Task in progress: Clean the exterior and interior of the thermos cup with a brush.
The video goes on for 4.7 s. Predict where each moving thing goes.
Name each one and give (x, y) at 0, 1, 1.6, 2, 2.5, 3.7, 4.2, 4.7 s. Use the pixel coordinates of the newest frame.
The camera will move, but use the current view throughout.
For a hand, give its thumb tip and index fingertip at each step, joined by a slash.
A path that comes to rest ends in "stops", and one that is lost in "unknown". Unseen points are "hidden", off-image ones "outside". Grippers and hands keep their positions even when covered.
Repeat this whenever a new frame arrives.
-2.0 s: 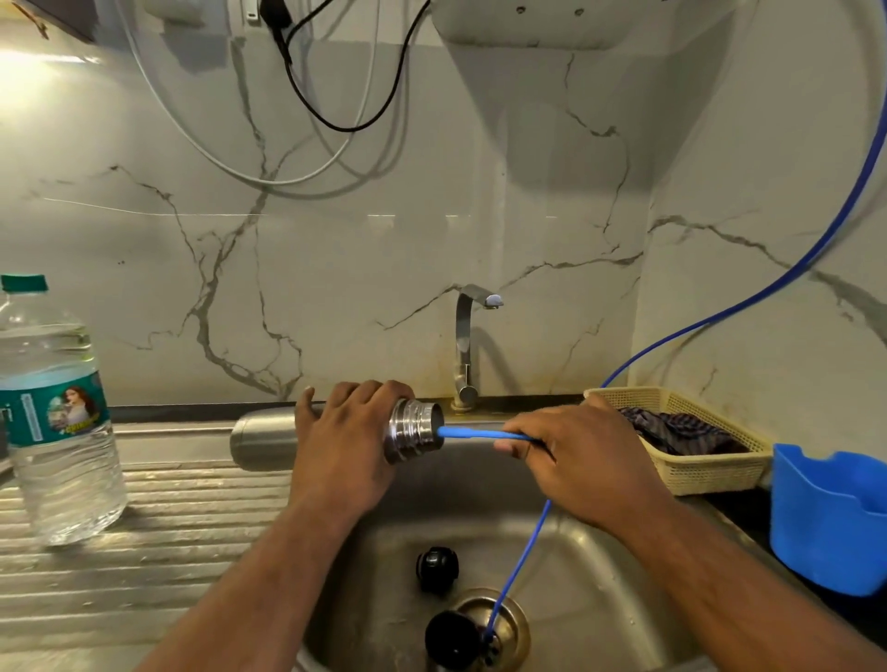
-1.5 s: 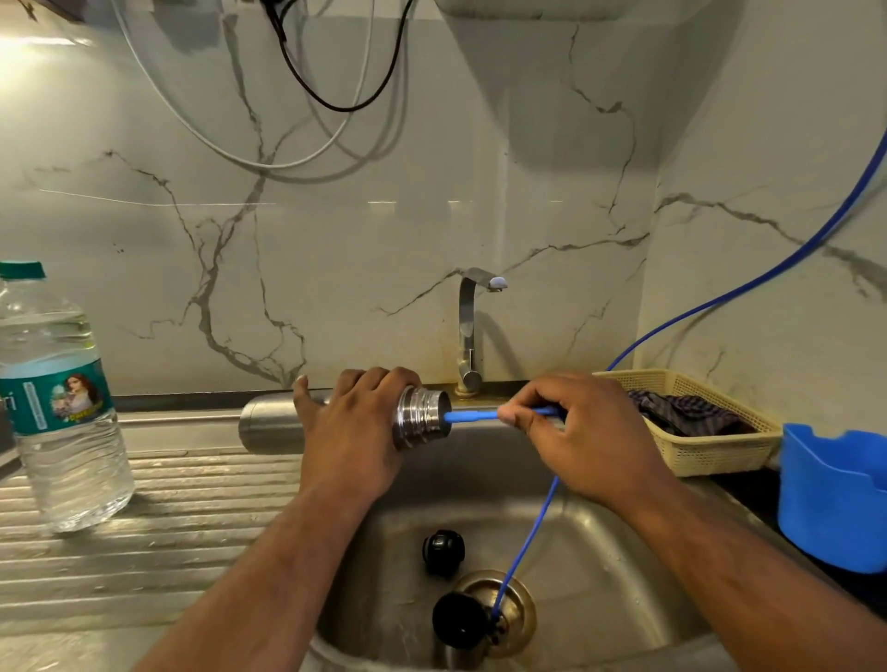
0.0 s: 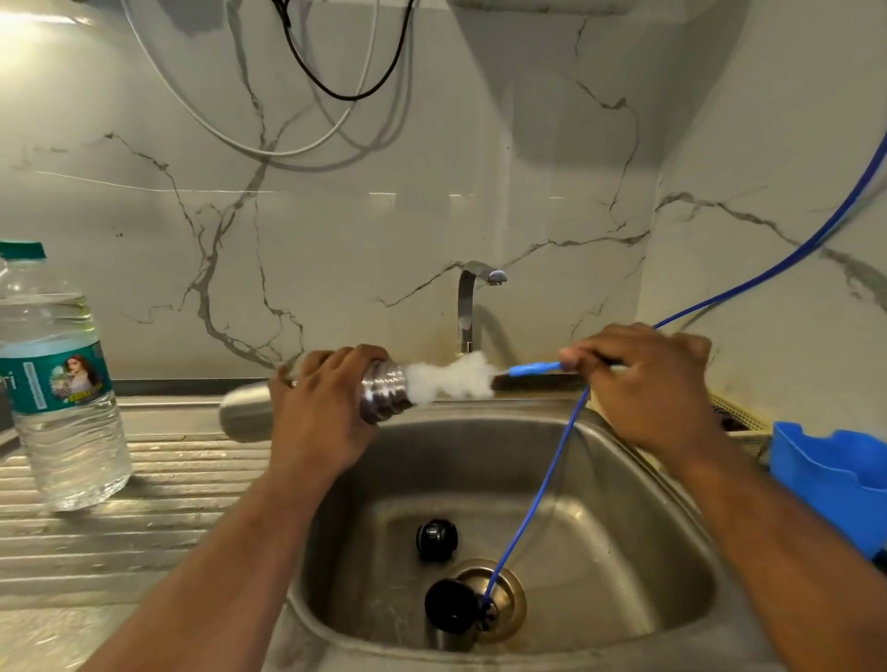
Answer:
stainless steel thermos: (316, 402) (344, 397) (342, 389) (328, 390) (381, 400) (318, 357) (360, 401) (394, 443)
blue and white bottle brush: (488, 374) (457, 379) (490, 394) (504, 391) (504, 416) (587, 331) (474, 331) (470, 335)
left hand: (381, 423)/(382, 357) (403, 421)/(414, 362) (401, 427)/(408, 358) (394, 426)/(406, 361) (437, 447)/(461, 372) (369, 396)/(357, 312) (341, 299)/(351, 325) (338, 314)/(406, 348)
right hand: (563, 344)/(555, 362) (526, 356)/(522, 369) (505, 373)/(540, 411) (523, 374)/(553, 397) (486, 411)/(494, 402) (653, 321)/(640, 325) (520, 372)/(497, 351) (517, 373)/(500, 339)

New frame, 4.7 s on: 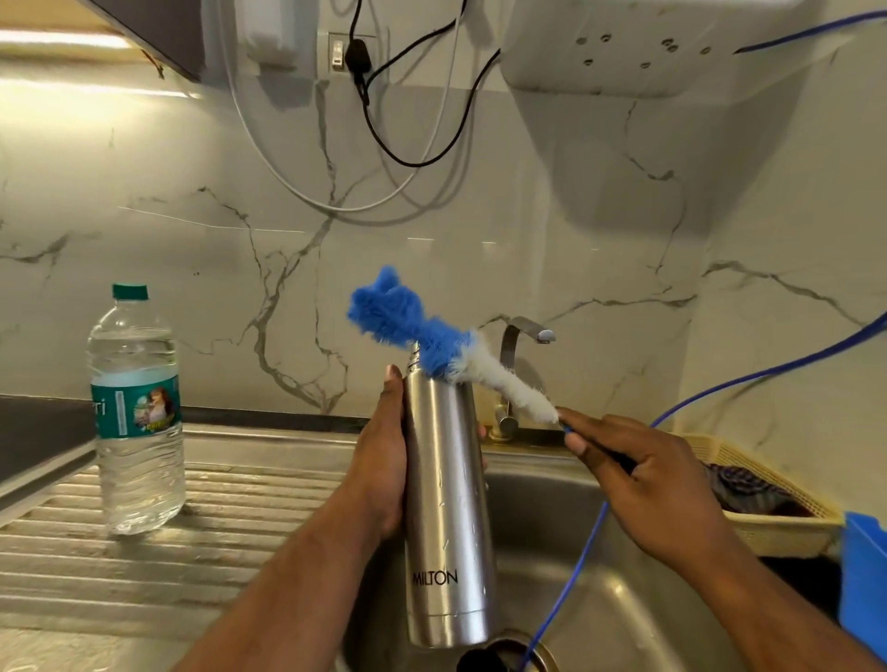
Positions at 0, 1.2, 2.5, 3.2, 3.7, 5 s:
stainless steel thermos: (445, 499) (381, 430) (406, 478) (432, 496) (401, 430) (539, 553)
blue and white bottle brush: (527, 398) (518, 419) (518, 450) (553, 417) (583, 403) outside
left hand: (401, 368)/(459, 403) (356, 415)/(379, 416) (384, 399)/(412, 422) (461, 411)/(453, 429) (426, 377)/(398, 368) (589, 539)/(527, 468)
right hand: (572, 439)/(558, 405) (559, 460)/(540, 422) (564, 476)/(545, 455) (594, 452)/(580, 427) (629, 441)/(611, 414) outside

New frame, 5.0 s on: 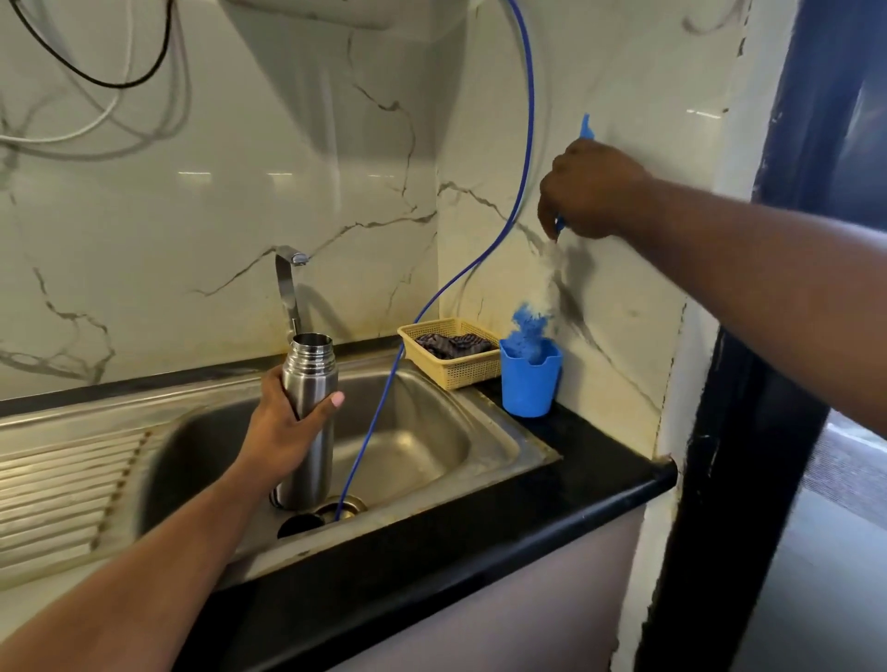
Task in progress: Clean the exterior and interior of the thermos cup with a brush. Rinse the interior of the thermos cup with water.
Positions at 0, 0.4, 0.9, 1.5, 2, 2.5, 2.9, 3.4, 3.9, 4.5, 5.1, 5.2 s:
stainless steel thermos: (309, 421) (309, 423) (288, 411) (311, 400) (321, 398) (316, 402) (313, 405) (313, 405) (304, 389) (305, 343) (318, 376) (321, 377)
blue and white bottle brush: (553, 259) (546, 278) (493, 283) stops
left hand: (340, 399)/(294, 366) (338, 396)/(296, 368) (308, 374)/(271, 358) (263, 385)/(257, 371) (303, 323)/(307, 318) (289, 328)/(296, 322) (286, 331)/(298, 322) (291, 334)/(298, 319) (312, 438)/(287, 424) (265, 297)/(254, 289) (340, 318)/(308, 300) (337, 311)/(312, 304)
right hand: (571, 223)/(554, 231) (553, 266)/(529, 273) (383, 342)/(348, 294) (283, 389)/(311, 384) (290, 375)/(327, 381) (290, 384)/(323, 383) (286, 389)/(318, 386) (282, 389)/(315, 384) (284, 373)/(320, 358) (341, 340)/(345, 362) (332, 381)/(307, 411) (333, 377)/(310, 410)

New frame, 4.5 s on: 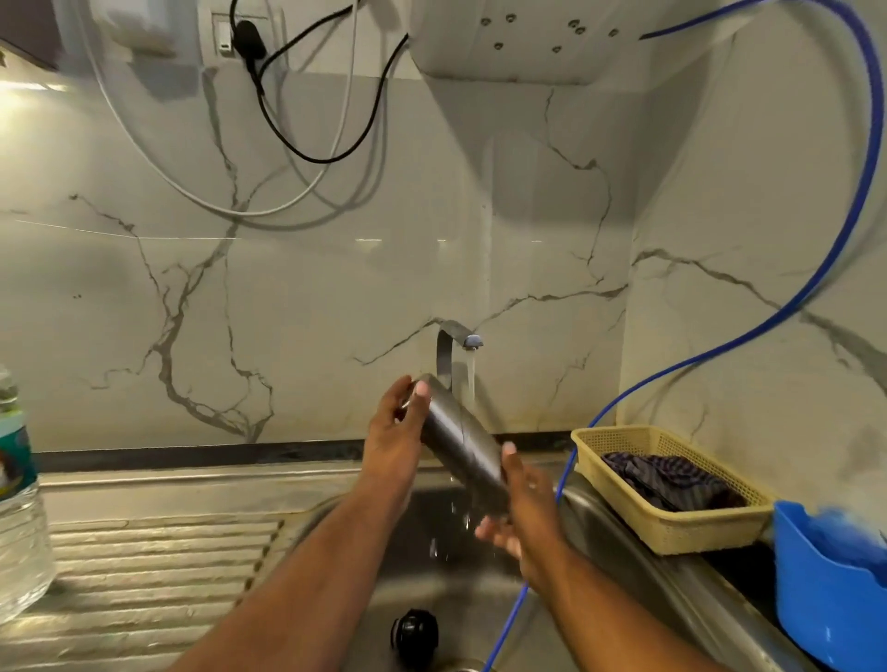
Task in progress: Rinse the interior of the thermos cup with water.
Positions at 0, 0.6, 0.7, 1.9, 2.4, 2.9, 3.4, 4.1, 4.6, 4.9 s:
stainless steel thermos: (463, 446) (474, 494) (478, 495) (446, 507) (467, 520) (460, 515) (457, 513) (461, 511) (461, 512) (446, 525)
left hand: (428, 387)/(415, 373) (517, 427)/(474, 391) (514, 417)/(477, 397) (458, 548)/(445, 472) (464, 501)/(450, 447) (406, 493)/(407, 456) (397, 492)/(405, 457) (409, 527)/(419, 484) (452, 609)/(432, 520) (455, 589)/(432, 531)
right hand: (507, 448)/(505, 473) (487, 497)/(452, 531) (488, 492)/(455, 532) (470, 533)/(455, 450) (438, 538)/(460, 516) (426, 545)/(462, 511) (425, 548)/(463, 520) (429, 546)/(464, 519) (428, 544)/(464, 519) (433, 476)/(471, 457)

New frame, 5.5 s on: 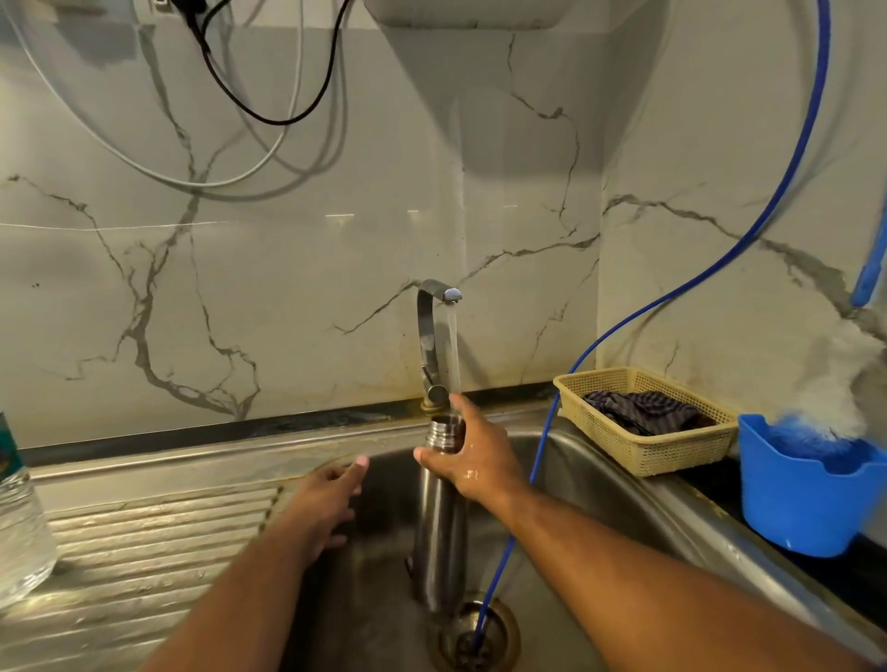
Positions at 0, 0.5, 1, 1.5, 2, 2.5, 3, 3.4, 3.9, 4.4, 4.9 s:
stainless steel thermos: (442, 517) (442, 477) (427, 424) (433, 471) (438, 490) (458, 472) (436, 416) (429, 427) (459, 472) (453, 460) (456, 499)
left hand: (365, 458)/(363, 472) (396, 481)/(382, 506) (418, 379)/(362, 353) (459, 421)/(407, 370) (436, 442)/(438, 405) (476, 496)/(447, 453) (432, 459)/(407, 411) (452, 423)/(426, 381) (395, 423)/(391, 392) (388, 490)/(402, 450) (380, 501)/(399, 456)
right hand: (418, 449)/(450, 396) (443, 421)/(470, 391) (474, 444)/(457, 456) (456, 454)/(437, 493) (435, 434)/(438, 455) (470, 408)/(469, 434) (449, 421)/(506, 362) (434, 469)/(444, 411) (435, 488)/(463, 454) (429, 482)/(457, 457) (428, 498)/(460, 475)

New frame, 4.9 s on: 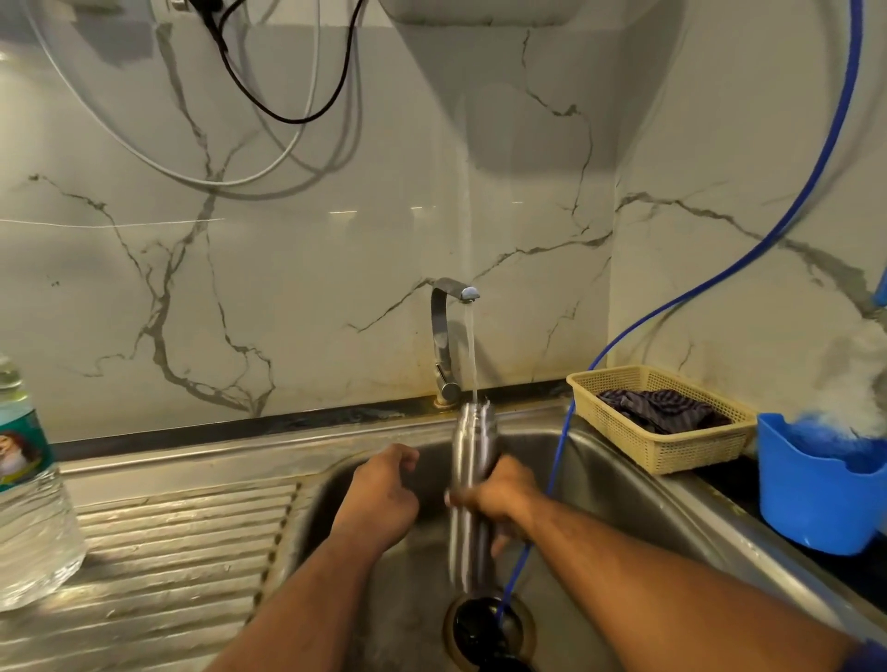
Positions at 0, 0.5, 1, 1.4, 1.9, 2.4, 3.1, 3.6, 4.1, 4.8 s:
stainless steel thermos: (473, 496) (471, 488) (471, 494) (442, 440) (447, 457) (422, 415) (467, 453) (471, 451) (468, 456) (474, 509)
left hand: (399, 498)/(416, 453) (391, 497)/(409, 455) (395, 496)/(410, 467) (397, 431)/(400, 461) (471, 415)/(425, 364) (365, 406)/(348, 418) (418, 483)/(431, 492) (414, 484)/(424, 498) stops
right hand: (446, 494)/(476, 472) (443, 492)/(474, 470) (442, 492)/(469, 464) (479, 379)/(481, 399) (474, 490)/(460, 513) (478, 407)/(478, 411) (441, 453)/(477, 423) (446, 469)/(480, 434) (446, 473)/(478, 435) (442, 491)/(471, 455)

